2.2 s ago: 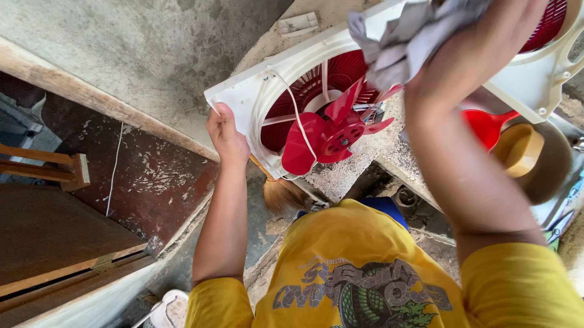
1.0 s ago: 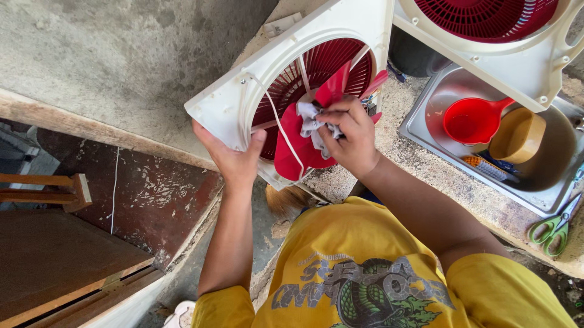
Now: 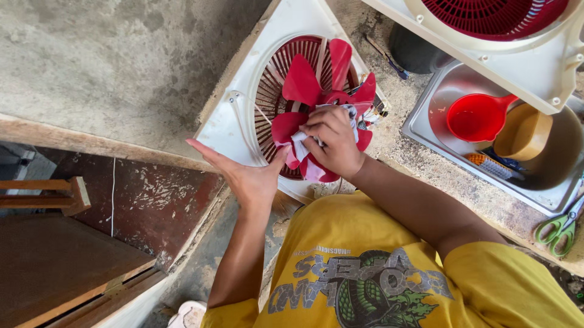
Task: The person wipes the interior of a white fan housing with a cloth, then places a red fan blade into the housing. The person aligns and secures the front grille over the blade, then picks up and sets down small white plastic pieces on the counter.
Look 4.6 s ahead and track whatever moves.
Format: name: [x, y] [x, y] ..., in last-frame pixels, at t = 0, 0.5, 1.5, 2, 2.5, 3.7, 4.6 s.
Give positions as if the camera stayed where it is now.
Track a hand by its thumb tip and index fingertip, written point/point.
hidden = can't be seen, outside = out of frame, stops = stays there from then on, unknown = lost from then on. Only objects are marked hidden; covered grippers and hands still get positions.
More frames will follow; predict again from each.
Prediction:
grey-white cloth: [306, 144] [323, 112] [316, 169] [325, 142] [337, 98] [329, 158] [359, 99]
left hand: [288, 145]/[189, 138] [286, 142]/[198, 138] [283, 139]/[195, 134] [265, 148]/[197, 140] [263, 149]/[201, 144] [259, 146]/[199, 139] [259, 145]/[200, 138]
right hand: [302, 136]/[305, 128] [303, 124]/[297, 120] [335, 175]/[319, 169] [297, 171]/[288, 166] [350, 91]/[349, 89] [341, 184]/[330, 180] [358, 115]/[361, 111]

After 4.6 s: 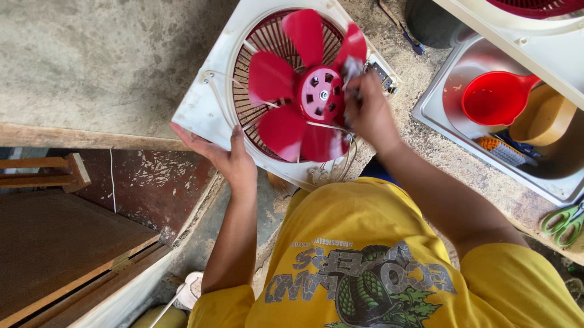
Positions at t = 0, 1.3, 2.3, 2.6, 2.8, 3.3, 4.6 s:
white fan housing with red blades: [292, 87] [307, 63] [325, 50] [329, 62] [333, 66] [353, 80] [334, 80]
grey-white cloth: [353, 73] [449, 97] [411, 42] stops
left hand: [239, 127]/[172, 121] [213, 107]/[204, 99] [239, 119]/[234, 128] [242, 124]/[237, 136] [252, 135]/[244, 145] [295, 156]/[280, 157] [283, 155]/[271, 134]
right hand: [349, 93]/[351, 89] [483, 66]/[487, 59] [533, 61]/[526, 52] [562, 57]/[547, 54] [472, 74]/[462, 77] [374, 131]/[367, 107] [293, 216]/[283, 204]

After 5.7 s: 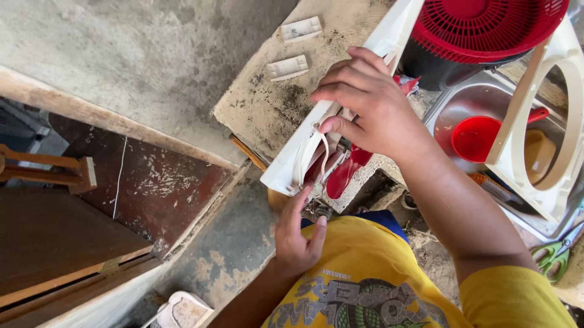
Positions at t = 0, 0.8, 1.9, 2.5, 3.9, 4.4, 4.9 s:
white fan housing with red blades: [342, 123] [339, 112] [345, 106] [344, 111] [299, 135] [293, 162] [299, 161]
left hand: [322, 214]/[307, 186] [166, 173]/[174, 173] [290, 124]/[299, 107] [317, 92]/[295, 91] [249, 147]/[246, 143] [227, 187]/[229, 186] [242, 197]/[244, 199]
right hand: [316, 129]/[313, 95] [312, 119]/[308, 98] [311, 117]/[314, 91] [324, 114]/[323, 78] [363, 176]/[359, 173] [371, 175]/[374, 176] [378, 167]/[380, 167]

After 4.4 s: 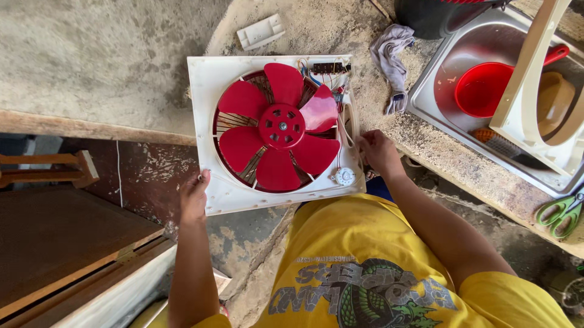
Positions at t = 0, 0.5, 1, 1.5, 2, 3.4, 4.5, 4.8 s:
white fan housing with red blades: [276, 132] [285, 128] [306, 106] [306, 107] [308, 91] [308, 91] [283, 99] [294, 95]
white fan cover frame with round opening: [547, 87] [547, 87] [547, 87] [547, 87] [547, 87] [495, 92] [488, 111] [488, 111]
left hand: [206, 172]/[211, 169] [225, 178]/[231, 177] [256, 168]/[262, 164] [260, 170]/[254, 164] [245, 117]/[229, 102] [403, 108]/[401, 111] [234, 191]/[230, 185] [231, 189]/[221, 179]
right hand: [358, 139]/[364, 138] [369, 126]/[373, 125] [394, 88]/[395, 87] [397, 95]/[402, 89] [456, 131]/[453, 133] [555, 136]/[554, 136] [340, 138]/[339, 134] [307, 149]/[304, 145]

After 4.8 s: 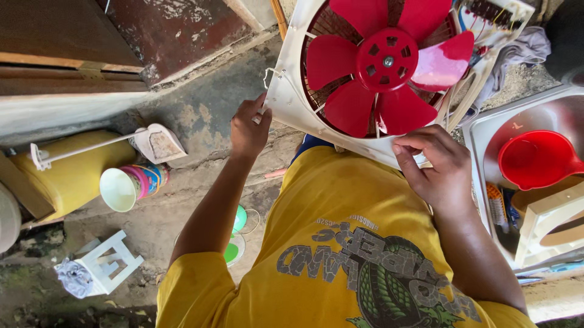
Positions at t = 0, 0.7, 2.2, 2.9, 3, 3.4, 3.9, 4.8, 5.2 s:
white fan housing with red blades: [383, 62] [371, 67] stops
white fan cover frame with round opening: [552, 223] [552, 223] outside [564, 219] [563, 220] [547, 200] [426, 86] outside [440, 15]
left hand: [268, 111]/[266, 95] [365, 83]/[380, 72] outside [511, 206]/[531, 178] [501, 210]/[522, 180] [427, 169]/[450, 146] [292, 96]/[322, 57] outside outside
right hand: [396, 143]/[400, 139] [553, 235]/[546, 239] [552, 281]/[552, 281] [528, 295]/[526, 294] [521, 293]/[517, 292] outside outside/[478, 324] outside outside

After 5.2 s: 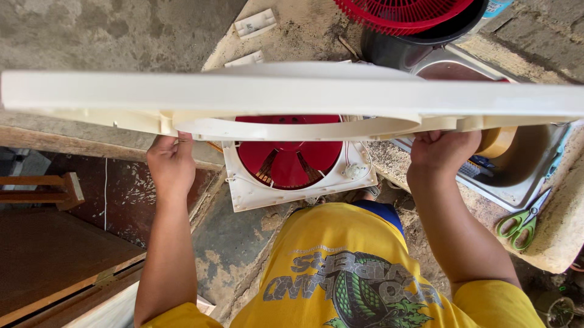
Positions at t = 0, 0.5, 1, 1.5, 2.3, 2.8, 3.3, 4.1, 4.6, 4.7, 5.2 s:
white fan cover frame with round opening: [297, 100] [303, 155] [294, 154] [295, 145] [305, 130] [303, 132] [302, 131] [303, 132] [298, 127] [301, 125] [306, 125]
left hand: [186, 130]/[189, 130] [188, 139]/[191, 125] [203, 167]/[191, 133] [222, 160]/[200, 130] [229, 136]/[219, 119] [231, 135]/[224, 120] [233, 137]/[225, 122] [234, 135]/[228, 126] [250, 155]/[227, 139] [252, 157]/[229, 141] [254, 145]/[233, 129]
right hand: [469, 103]/[453, 109] [456, 119]/[438, 138] [411, 128]/[406, 100] [379, 140]/[386, 117] [377, 128]/[384, 111] [368, 128]/[381, 112] [367, 129]/[379, 112] [367, 128]/[381, 115] [377, 137]/[379, 128] [376, 138]/[380, 127] [380, 141]/[381, 131]

